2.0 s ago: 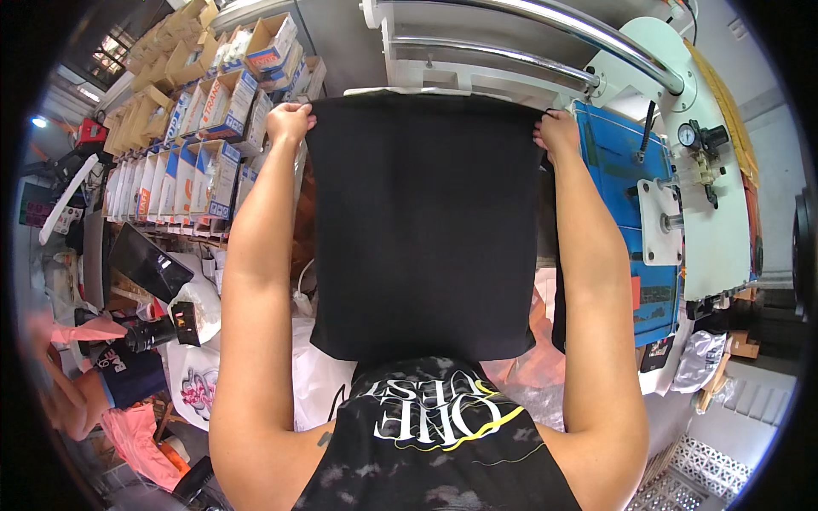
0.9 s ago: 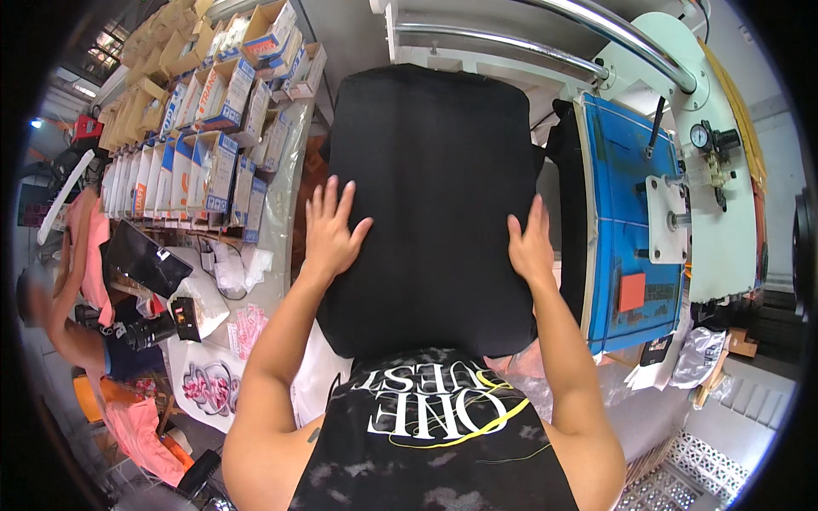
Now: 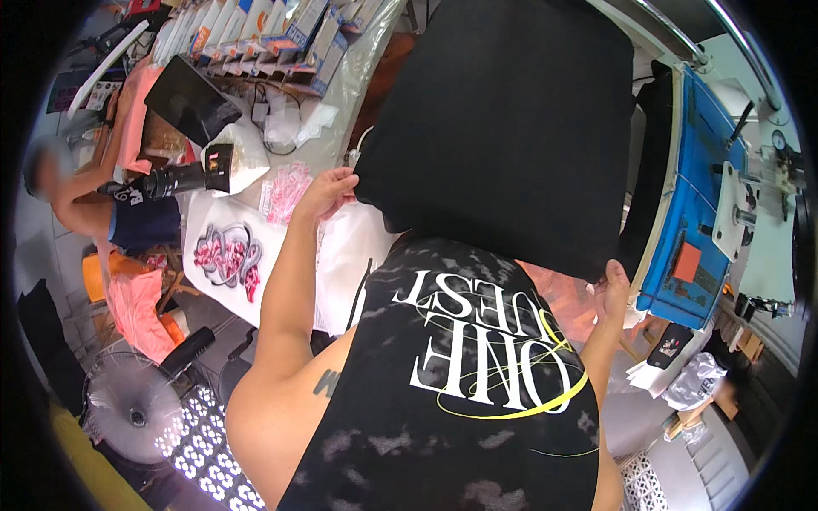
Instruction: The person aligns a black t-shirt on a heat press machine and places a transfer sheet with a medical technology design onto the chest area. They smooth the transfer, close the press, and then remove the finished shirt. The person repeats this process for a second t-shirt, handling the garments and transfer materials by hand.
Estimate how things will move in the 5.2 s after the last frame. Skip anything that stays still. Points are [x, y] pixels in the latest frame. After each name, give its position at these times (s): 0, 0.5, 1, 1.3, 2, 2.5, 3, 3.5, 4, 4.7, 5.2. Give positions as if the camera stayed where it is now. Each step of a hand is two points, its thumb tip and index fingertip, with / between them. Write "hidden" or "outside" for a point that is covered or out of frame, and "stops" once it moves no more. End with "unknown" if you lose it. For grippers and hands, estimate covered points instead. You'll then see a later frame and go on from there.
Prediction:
black t-shirt: [501, 134] [509, 135] [512, 111] [513, 114] [503, 112] [517, 105] [518, 109] [511, 110] [503, 125] [527, 127] [537, 115]
left hand: [354, 176]/[361, 176] [355, 180]/[363, 178] [404, 56]/[434, 71] [387, 7]/[406, 12] [390, 15]/[403, 14] [394, 8]/outside [541, 24]/[545, 12] outside/[396, 1] [345, 173]/[349, 169] [376, 178]/[380, 170] [287, 240]/[268, 239]
right hand: [611, 259]/[605, 259] [605, 254]/[600, 254] [624, 143]/[595, 136] [653, 111]/[641, 101] [648, 110]/[633, 107] [649, 114]/[666, 130] [548, 29]/[552, 19] [645, 97]/[645, 103] [605, 238]/[599, 223] [605, 243]/[601, 242] [577, 160]/[583, 151]

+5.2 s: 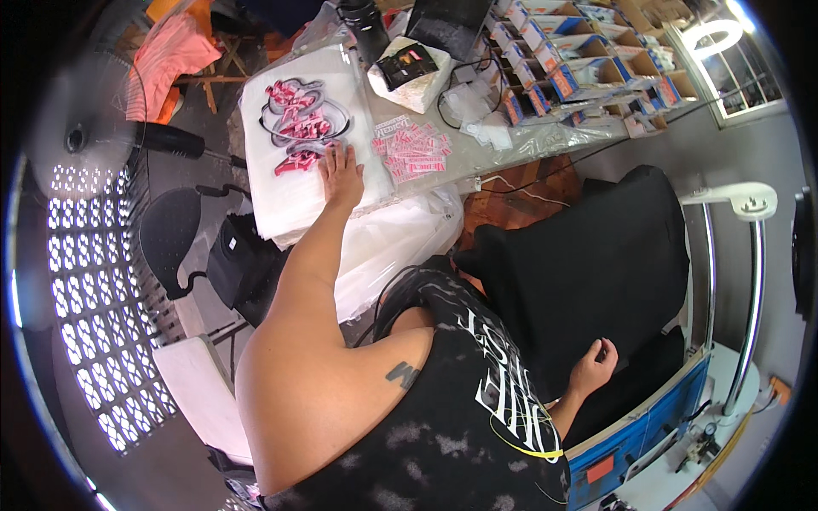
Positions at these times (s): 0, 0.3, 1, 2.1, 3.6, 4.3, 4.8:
medical technology transfer sheet: [304, 128] [301, 125] [620, 210] [615, 288] [602, 307] [594, 325] [592, 336]
black-handled scissors: hidden hidden hidden outside [520, 364] [541, 362] [568, 354]
left hand: [361, 167]/[348, 148] [317, 151]/[315, 146] [592, 284]/[609, 267] [525, 339]/[539, 341] [531, 353]/[542, 357] [523, 375]/[532, 379] [513, 385]/[524, 392]
right hand: [599, 342]/[605, 340] [581, 329]/[592, 324] [686, 408]/[694, 406] outside [522, 362]/[517, 354] [543, 358]/[540, 350] [569, 350]/[565, 342]

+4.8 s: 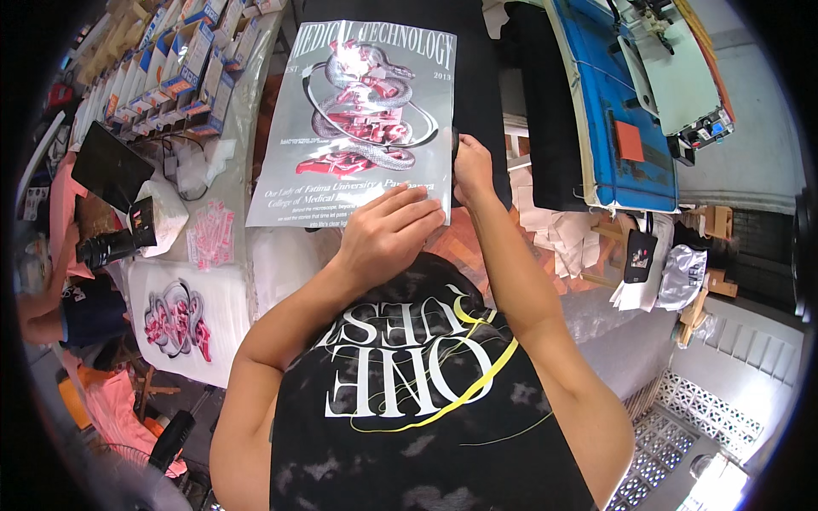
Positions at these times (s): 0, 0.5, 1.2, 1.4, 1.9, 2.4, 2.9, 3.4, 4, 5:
medical technology transfer sheet: [364, 118] [357, 122] [351, 134] [355, 137] [355, 136] [347, 127] [347, 127] [352, 129] [391, 17] [364, 88]
black-handled scissors: [455, 138] [456, 122] [457, 98] [456, 97] [457, 94] [507, 100] [517, 137] [473, 150] [497, 193] [482, 205]
thin strip of transfer film: hidden hidden hidden hidden [457, 68] [456, 126] hidden hidden hidden hidden
left hand: [426, 224]/[437, 214] [420, 236]/[429, 226] [411, 260]/[426, 250] [414, 262]/[430, 251] [411, 266]/[421, 254] [452, 157]/[451, 145] [257, 267]/[255, 266] [270, 115]/[253, 119] [367, 57]/[386, 47] [439, 177]/[441, 134]
right hand: [448, 136]/[440, 137] [448, 119]/[442, 121] [450, 95]/[444, 99] [447, 94]/[441, 97] [449, 88]/[449, 95] [496, 104]/[499, 101] [502, 154]/[509, 142] [464, 172]/[471, 150] [485, 206]/[495, 191] [474, 212]/[475, 204]

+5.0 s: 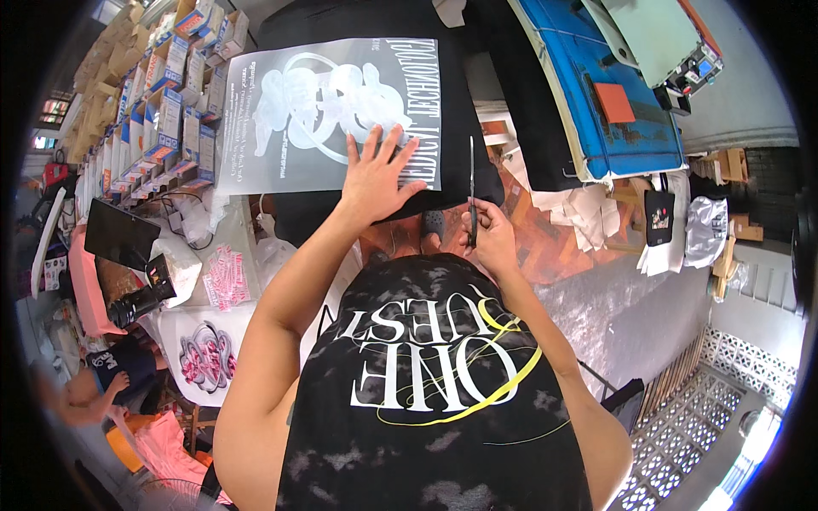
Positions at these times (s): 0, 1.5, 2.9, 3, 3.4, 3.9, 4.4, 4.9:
medical technology transfer sheet: [330, 112] [344, 121] [346, 142] [345, 144] [344, 151] [341, 155] [341, 159] [335, 164]
black-handled scissors: [473, 202] [447, 204] [453, 173] [455, 175] [455, 165] [453, 154] [455, 148] [454, 137]
left hand: [422, 184]/[414, 141] [428, 183]/[437, 175] [430, 196]/[437, 189] [430, 198]/[437, 191] [426, 206]/[433, 199] [425, 213]/[433, 206] [421, 224]/[431, 216] [413, 232]/[421, 226]
right hand: [465, 212]/[467, 202] [439, 207]/[439, 206] [450, 177]/[445, 178] [448, 176]/[446, 180] [447, 165]/[446, 170] [446, 156]/[444, 159] [445, 148]/[445, 155] [444, 133]/[447, 142]

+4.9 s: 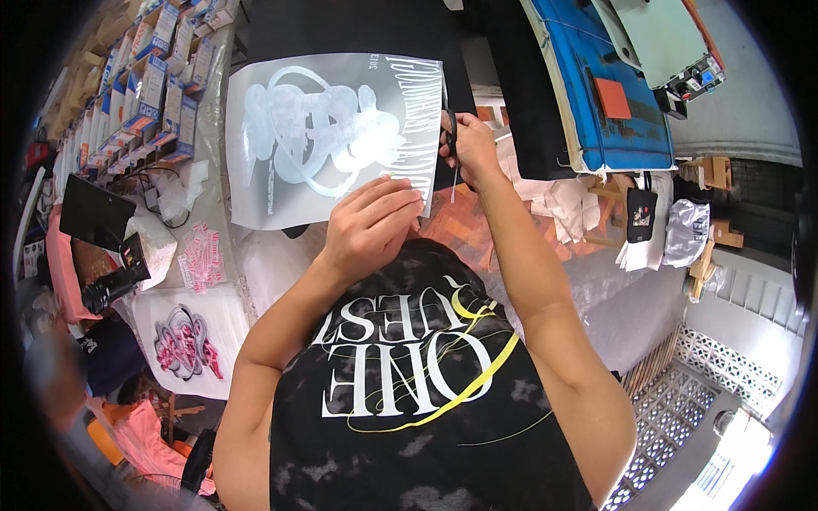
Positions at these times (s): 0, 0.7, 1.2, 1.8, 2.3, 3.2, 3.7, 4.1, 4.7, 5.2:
medical technology transfer sheet: [330, 134] [322, 110] [322, 110] [328, 105] [327, 100] [332, 102] stops
black-handled scissors: [449, 118] [474, 88] [505, 123] [464, 189] [433, 203] [437, 191] [437, 182] [438, 182] [438, 171] [437, 164]
thin strip of transfer film: [455, 179] [306, 304] [265, 341] hidden hidden hidden hidden hidden hidden hidden
left hand: [406, 212]/[416, 205] [455, 164]/[453, 140] [268, 321]/[263, 326] [402, 171]/[411, 160] [414, 160]/[422, 153] [417, 162]/[422, 157] stops
right hand: [440, 113]/[441, 122] [492, 85]/[461, 86] [508, 125]/[494, 125] [458, 195]/[452, 190] [425, 210]/[427, 204] [430, 195]/[429, 194] [429, 184]/[428, 185] [431, 184]/[430, 186] [430, 174]/[430, 172] [428, 167]/[429, 167]

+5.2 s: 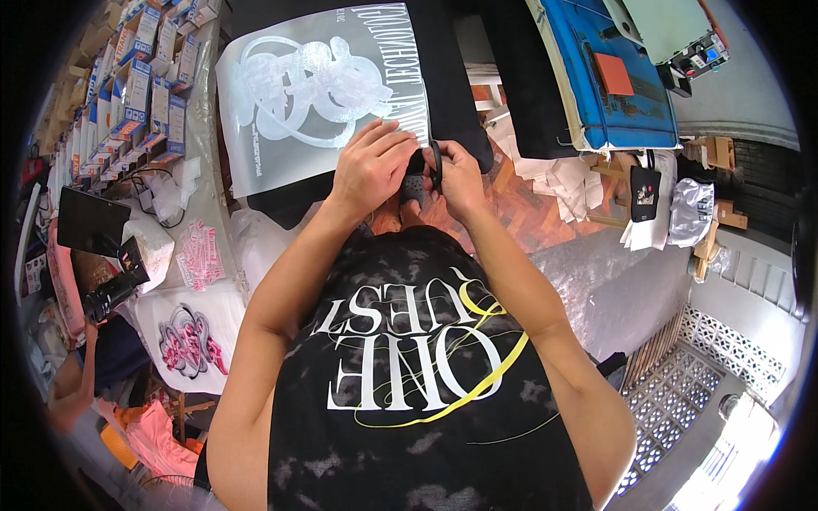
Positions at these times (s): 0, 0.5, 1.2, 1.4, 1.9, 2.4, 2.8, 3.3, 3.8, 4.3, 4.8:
medical technology transfer sheet: [320, 92] [322, 97] [318, 99] [315, 94] [315, 93] [315, 93] [311, 85] [348, 53] [322, 17] [332, 40] [329, 34]
black-handled scissors: [433, 146] [434, 135] [429, 125] [437, 123] [666, 45] hidden hidden hidden hidden hidden hidden
left hand: [409, 150]/[414, 142] [408, 154]/[414, 148] [403, 156]/[408, 148] [399, 150]/[400, 137] [437, 162]/[442, 153] [256, 287]/[240, 280] [342, 168]/[350, 141] [285, 33]/[292, 36] [252, 43]/[240, 35] [281, 105]/[270, 77] [271, 34]/[262, 16]
right hand: [423, 150]/[424, 149] [429, 143]/[426, 143] [422, 129]/[422, 132] [435, 124]/[427, 129] [663, 60]/[655, 39] unknown

